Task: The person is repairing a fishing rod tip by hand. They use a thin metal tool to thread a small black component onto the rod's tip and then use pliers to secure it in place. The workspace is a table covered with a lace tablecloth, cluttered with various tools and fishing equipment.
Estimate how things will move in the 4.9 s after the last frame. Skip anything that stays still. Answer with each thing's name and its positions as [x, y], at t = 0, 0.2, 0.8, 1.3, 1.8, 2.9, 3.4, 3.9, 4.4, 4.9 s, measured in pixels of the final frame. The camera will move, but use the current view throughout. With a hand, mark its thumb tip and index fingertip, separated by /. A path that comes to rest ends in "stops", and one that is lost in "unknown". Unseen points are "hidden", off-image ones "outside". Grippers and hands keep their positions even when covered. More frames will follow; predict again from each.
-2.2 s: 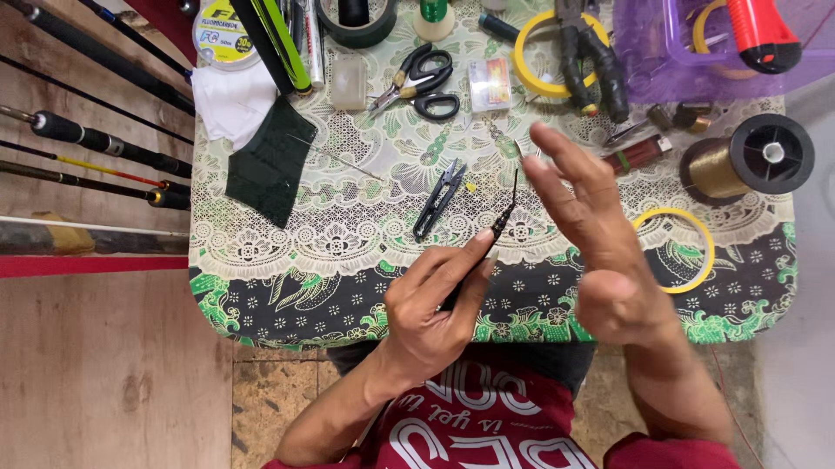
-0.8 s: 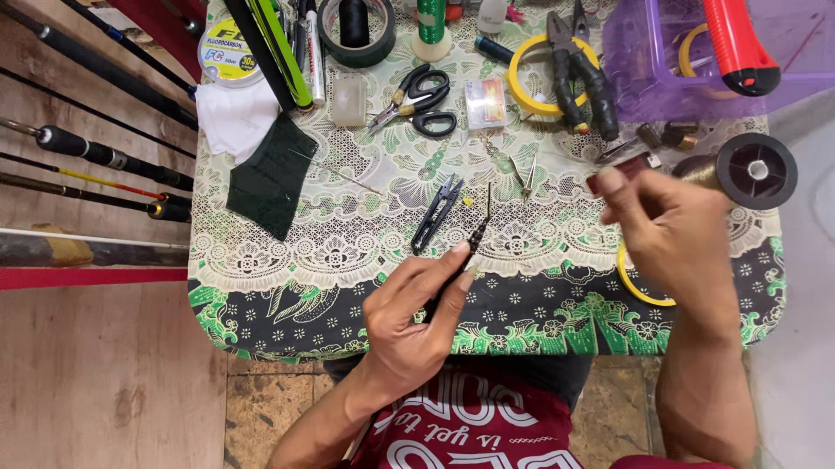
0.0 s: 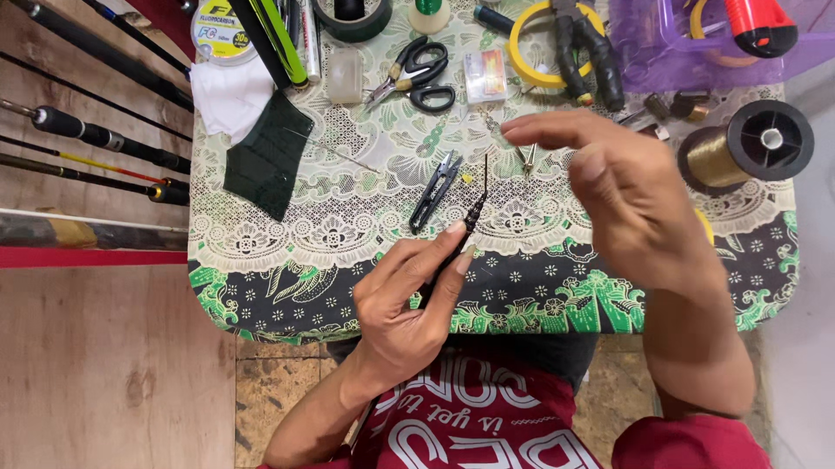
black telescopic fishing rod tip section: [455, 248] [459, 252] [468, 257] [460, 242] [459, 243] [462, 253] [460, 267] [473, 264] stops
left hand: [467, 262]/[454, 227] [470, 264]/[459, 232] [474, 269]/[467, 235] [468, 255]/[461, 221] [470, 252]/[462, 222] [462, 276]/[463, 235] [483, 285]/[458, 265] [475, 280]/[476, 274] [489, 289]/[469, 270] [479, 279]/[466, 276]
right hand: [583, 161]/[516, 143] [669, 149]/[564, 130] [577, 198]/[466, 213] [511, 244]/[505, 245] [509, 252]/[502, 245] [566, 264]/[568, 256] [563, 270]/[569, 257] [561, 271]/[572, 257] [558, 274]/[570, 259] [569, 276]/[576, 263]

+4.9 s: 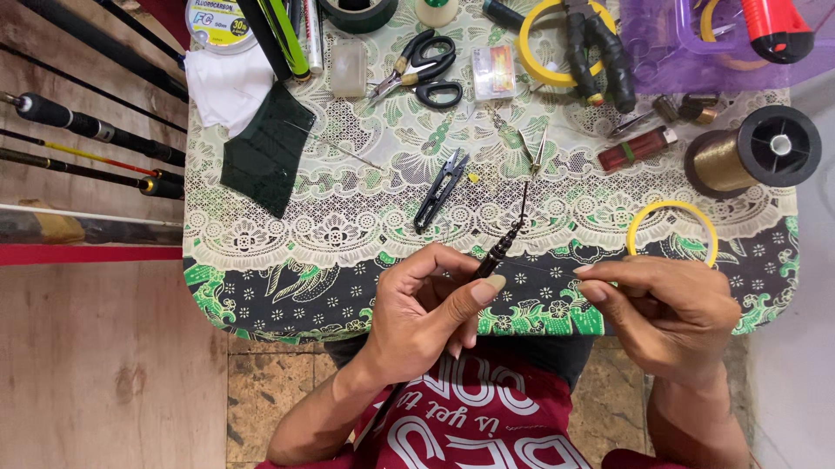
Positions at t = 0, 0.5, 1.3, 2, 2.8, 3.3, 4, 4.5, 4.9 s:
black telescopic fishing rod tip section: [481, 272] [486, 266] [491, 266] [493, 275] [496, 282] [505, 276] [503, 282] [509, 281] [503, 288]
left hand: [492, 287]/[477, 283] [479, 282]/[494, 273] [487, 281]/[493, 275] [501, 292]/[490, 282] [514, 301]/[491, 286] [498, 290]/[511, 283] [518, 301]/[500, 287] [508, 297]/[512, 291] [517, 301]/[504, 263]
right hand: [582, 283]/[589, 271] [587, 278]/[593, 268] [581, 281]/[595, 267] [575, 280]/[589, 264] [568, 277]/[578, 265] [564, 279]/[574, 267] [558, 280]/[573, 265] [555, 280]/[566, 265] [552, 277]/[562, 264]

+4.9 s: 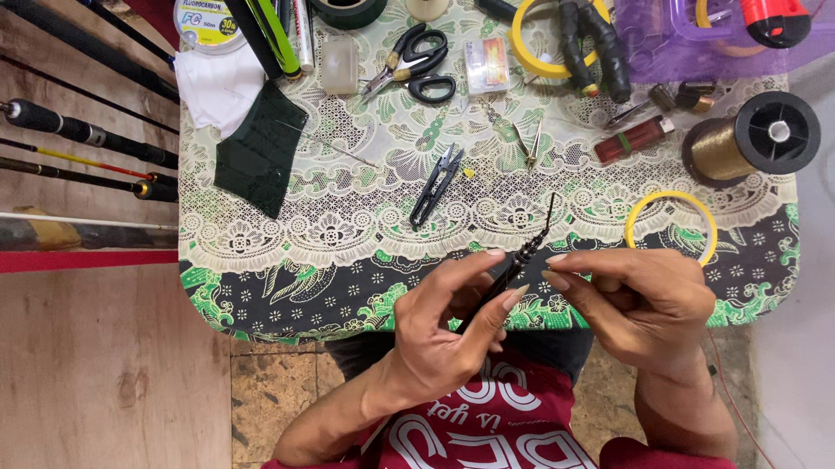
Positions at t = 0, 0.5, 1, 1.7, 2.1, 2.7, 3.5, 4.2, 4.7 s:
black telescopic fishing rod tip section: [498, 284] [486, 273] [443, 241] [436, 226] [442, 229] stops
left hand: [513, 296]/[498, 259] [502, 280]/[494, 246] [456, 256]/[448, 226] [449, 241]/[437, 206] [455, 245]/[441, 210] stops
right hand: [549, 271]/[558, 258] [537, 266]/[546, 250] [540, 256]/[516, 178] [496, 245]/[487, 230] [495, 244]/[488, 249] [485, 261]/[486, 261] [557, 280]/[545, 267] [515, 296]/[501, 283] [583, 243]/[581, 238]

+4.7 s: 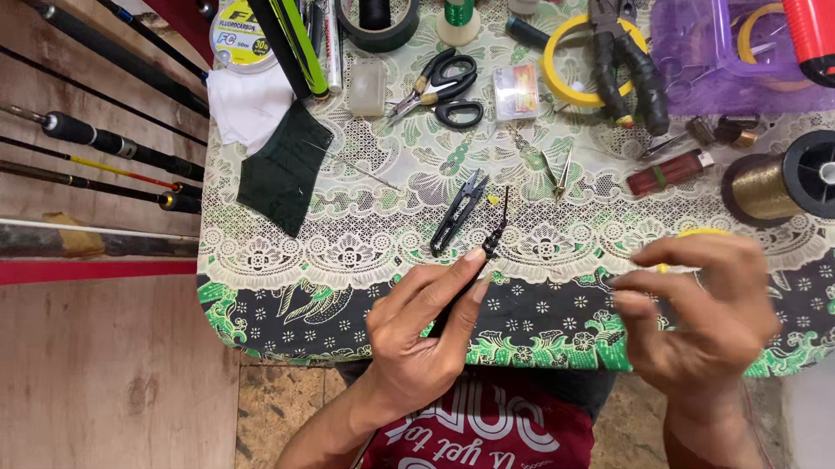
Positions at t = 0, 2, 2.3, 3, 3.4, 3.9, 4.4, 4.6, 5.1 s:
black telescopic fishing rod tip section: [470, 275] [468, 269] [469, 270] [486, 275] [491, 274] [496, 272] [500, 285] stops
left hand: [482, 287]/[473, 256] [480, 280]/[472, 246] [483, 283]/[474, 249] [496, 289]/[490, 255] [498, 287]/[494, 257] [500, 281]/[500, 257] [506, 297]/[501, 266] [507, 299]/[501, 268] [509, 303]/[486, 260]

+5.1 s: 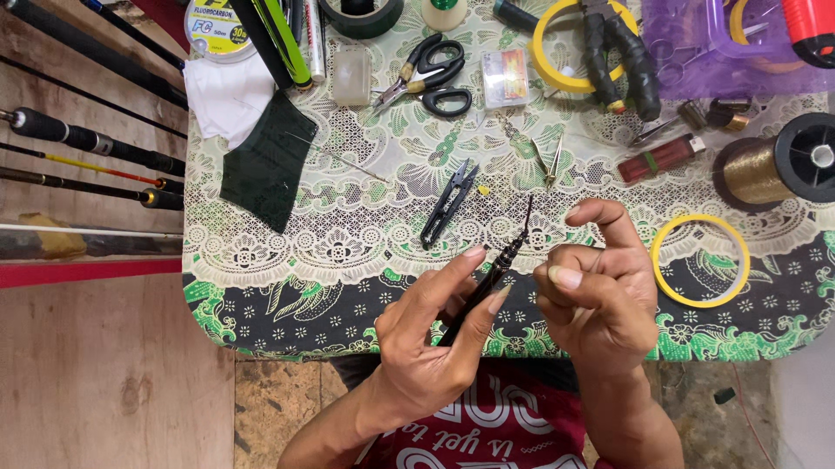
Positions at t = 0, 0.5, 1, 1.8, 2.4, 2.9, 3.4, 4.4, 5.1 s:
black telescopic fishing rod tip section: [485, 284] [490, 286] [487, 286] [494, 276] [490, 274] [490, 276] [493, 278] [483, 272] [469, 258]
left hand: [498, 297]/[474, 254] [504, 302]/[494, 259] [511, 303]/[491, 259] [498, 296]/[498, 281] [487, 289]/[493, 282] [495, 292]/[486, 283] [504, 293]/[497, 275] [523, 272]/[526, 256] [498, 252]/[497, 249]
right hand: [564, 270]/[577, 227] [580, 275]/[593, 233] [589, 278]/[567, 241] [568, 278]/[564, 269] [579, 273]/[579, 265] [595, 273]/[589, 268] [588, 273]/[587, 268] [561, 267]/[560, 265] [549, 176]/[559, 157]

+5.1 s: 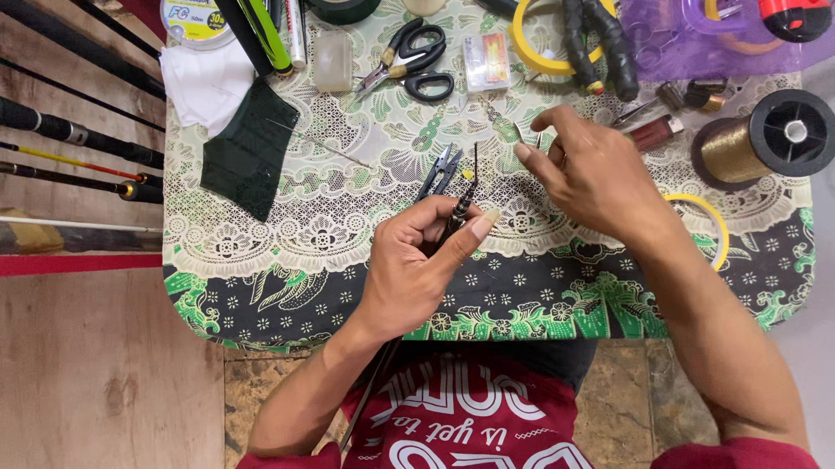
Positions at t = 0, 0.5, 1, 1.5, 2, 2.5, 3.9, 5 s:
black telescopic fishing rod tip section: [450, 231] [456, 231] [462, 236] [471, 243] [472, 244] [472, 246] [453, 238] [432, 248]
silver nail clipper: [536, 143] [528, 210] [551, 238] [547, 224] [547, 232] [538, 242] [637, 183] [564, 204]
left hand: [479, 223]/[478, 221] [490, 226]/[492, 224] [499, 227]/[498, 232] [496, 232]/[496, 223] [498, 233]/[499, 222] [500, 236]/[495, 225] [486, 227]/[493, 226] [471, 243]/[473, 234]
right hand: [530, 153]/[540, 134] [523, 229]/[525, 231] [561, 264]/[603, 204] [543, 253]/[594, 219] [539, 266]/[595, 239] [525, 284]/[587, 250] [617, 198]/[681, 167] [528, 249]/[527, 252]

